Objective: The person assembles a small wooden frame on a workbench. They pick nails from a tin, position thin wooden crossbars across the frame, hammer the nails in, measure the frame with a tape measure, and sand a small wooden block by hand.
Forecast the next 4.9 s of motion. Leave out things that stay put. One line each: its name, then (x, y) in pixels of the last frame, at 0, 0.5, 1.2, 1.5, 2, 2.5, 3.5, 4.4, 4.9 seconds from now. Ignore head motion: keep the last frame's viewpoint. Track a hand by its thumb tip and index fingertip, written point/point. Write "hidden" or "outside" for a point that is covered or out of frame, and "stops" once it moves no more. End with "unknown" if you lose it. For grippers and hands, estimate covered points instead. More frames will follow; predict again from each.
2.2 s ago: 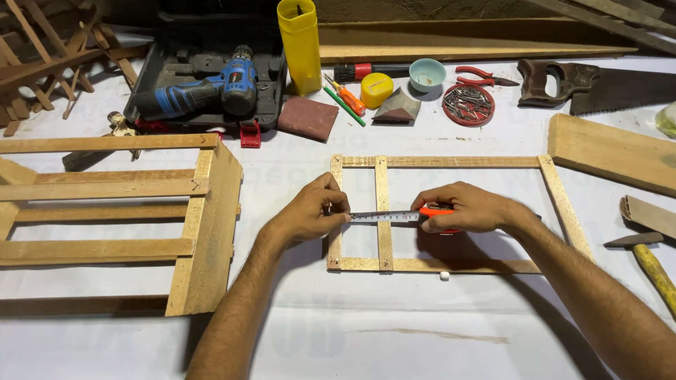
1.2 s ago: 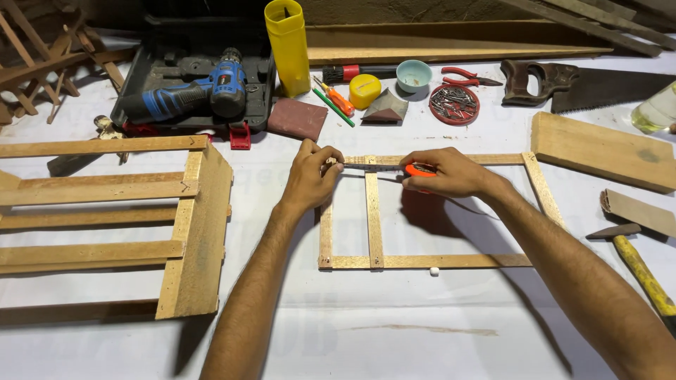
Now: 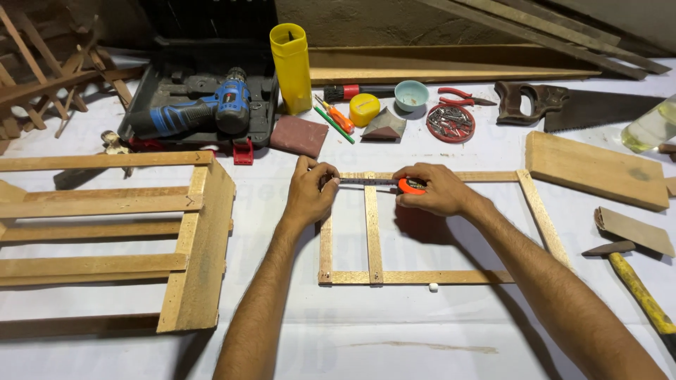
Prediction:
orange tape measure: (413, 186) (427, 205) (573, 264) (657, 279) outside outside stops
hammer with yellow and black handle: (642, 296) (642, 296) (642, 296) (642, 296) (642, 296) (642, 296) (598, 273) (446, 216) (439, 212)
left hand: (335, 182)/(336, 179) (343, 192)/(343, 185) (539, 245)/(541, 232) (630, 258)/(633, 245) outside (625, 226)/(627, 217) (475, 207)/(472, 193) (386, 236)/(378, 205) (388, 234)/(379, 203)
right hand: (399, 202)/(397, 182) (411, 227)/(411, 190) (557, 304)/(565, 240) (646, 312)/(659, 253) outside outside (577, 240)/(573, 240) (423, 198)/(412, 172) (418, 197)/(407, 174)

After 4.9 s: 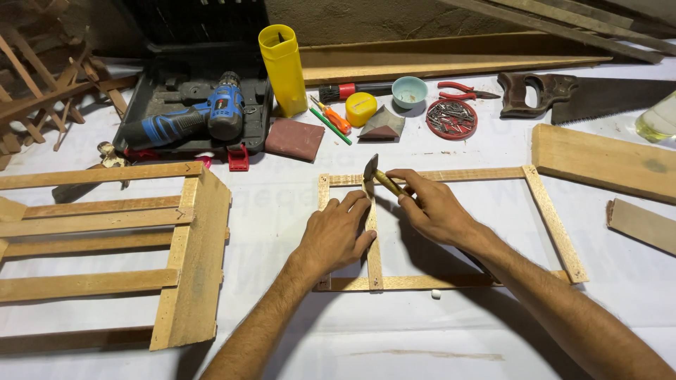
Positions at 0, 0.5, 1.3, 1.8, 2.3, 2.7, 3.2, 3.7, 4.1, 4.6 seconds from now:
hammer with yellow and black handle: (427, 211) (432, 213) (634, 280) (647, 322) (625, 332) stops
left hand: (374, 236)/(364, 204) (374, 238)/(366, 206) (560, 247)/(555, 216) (624, 283)/(619, 261) (563, 259)/(556, 235) (425, 241)/(417, 223) (339, 203)/(333, 189) (390, 178)/(383, 167) outside outside
right hand: (402, 196)/(390, 173) (406, 200)/(397, 176) (659, 281)/(661, 245) outside (651, 282)/(644, 263) (493, 263)/(486, 248) (426, 221)/(419, 210) (476, 178)/(468, 168) outside outside

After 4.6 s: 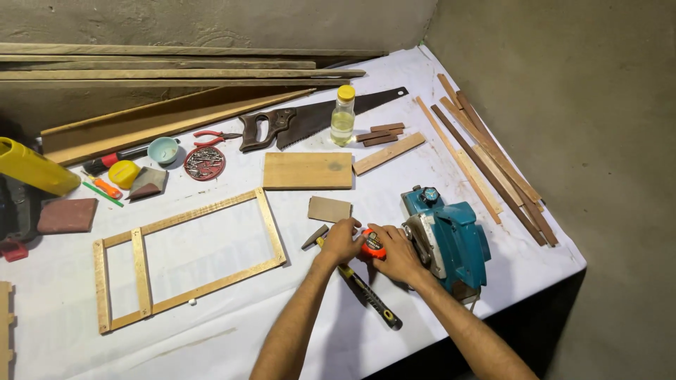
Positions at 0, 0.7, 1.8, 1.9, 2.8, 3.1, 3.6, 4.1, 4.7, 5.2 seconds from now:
orange tape measure: (373, 245) (294, 228) (183, 212) (181, 212) (211, 205) (275, 204) (338, 230) (349, 249) stops
thin light wooden crossbar: (481, 182) (481, 182) (481, 182) (481, 182) (481, 182) (481, 182) (481, 182) (481, 182) (481, 182) (444, 181)
left hand: (365, 236)/(359, 226) (283, 214)/(287, 216) (125, 234)/(125, 233) (123, 235)/(123, 234) (152, 222)/(151, 218) (259, 206)/(258, 200) (328, 217)/(328, 208) (377, 201)/(378, 192) (427, 175)/(427, 168) (422, 178)/(421, 173)
right hand: (376, 263)/(371, 225) (281, 252)/(282, 212) (171, 228)/(183, 214) (169, 227)/(182, 215) (196, 221)/(215, 206) (259, 225)/(272, 203) (328, 245)/(340, 222) (376, 224)/(384, 206) (461, 189)/(466, 186) (456, 207)/(464, 198)

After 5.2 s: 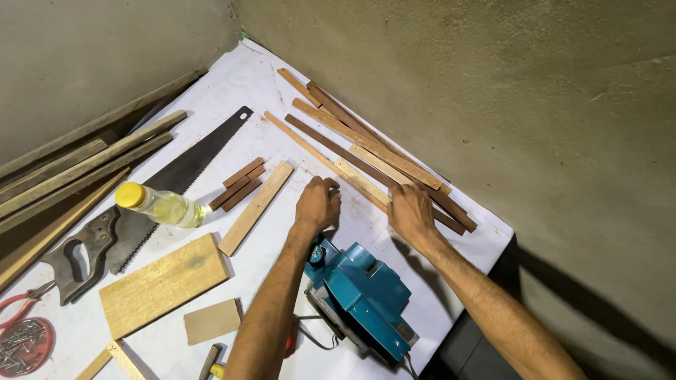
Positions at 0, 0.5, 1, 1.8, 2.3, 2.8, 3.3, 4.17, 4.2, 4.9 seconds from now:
thin light wooden crossbar: (364, 184) (349, 175) (237, 255) outside outside outside outside outside outside outside
left hand: (338, 196)/(335, 188) (332, 188)/(328, 178) (197, 252)/(207, 230) outside outside outside outside outside outside outside
right hand: (390, 206)/(393, 191) (372, 197)/(369, 191) (271, 294)/(268, 286) outside outside outside outside outside outside outside

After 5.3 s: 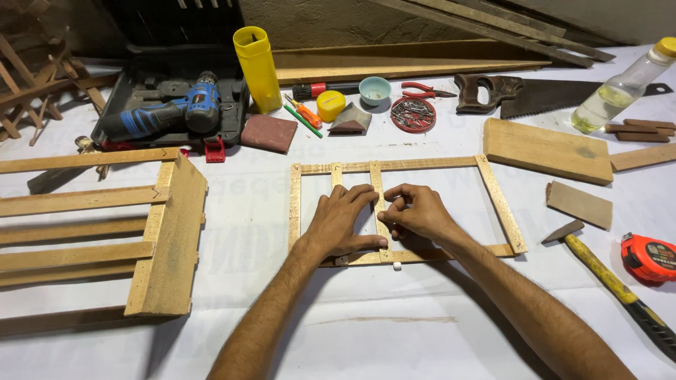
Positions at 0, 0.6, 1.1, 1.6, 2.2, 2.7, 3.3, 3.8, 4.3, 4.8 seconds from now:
orange tape measure: (649, 259) (649, 259) (649, 259) (649, 259) (649, 257) outside (477, 188) (443, 167) (430, 162) (428, 163)
left hand: (387, 251)/(375, 197) (387, 251)/(376, 199) (418, 230)/(407, 180) (595, 237)/(606, 194) (616, 266)/(635, 237) (663, 258)/outside (451, 200)/(444, 170) (353, 163)/(350, 159) stops
right hand: (381, 215)/(387, 199) (381, 215)/(386, 200) (430, 197)/(429, 184) (650, 233)/(646, 214) (651, 282)/outside outside (469, 221)/(477, 175) (424, 185)/(425, 160) (415, 180)/(414, 158) (413, 181)/(412, 158)

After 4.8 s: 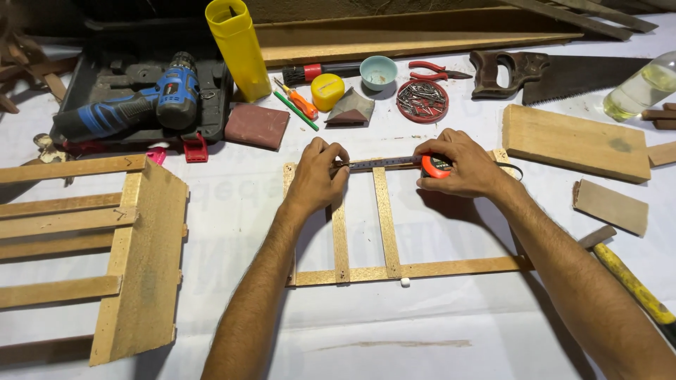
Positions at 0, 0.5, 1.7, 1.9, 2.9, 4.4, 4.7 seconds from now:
orange tape measure: (437, 167) (436, 169) (435, 172) (435, 171) (435, 172) (488, 204) (610, 263)
thin light wooden crossbar: (387, 220) (387, 220) (386, 225) (386, 226) (385, 227) (385, 235) (385, 235)
left hand: (346, 170)/(344, 162) (370, 201)/(368, 187) (385, 240)/(390, 206) (384, 241)/(390, 206) (382, 241)/(390, 205) (379, 236)/(386, 184) (455, 224)/(458, 180)
right hand: (420, 187)/(419, 158) (419, 188)/(420, 159) (418, 190)/(419, 159) (418, 189)/(420, 159) (418, 190)/(419, 160) (456, 211)/(459, 182) (541, 252)/(547, 221)

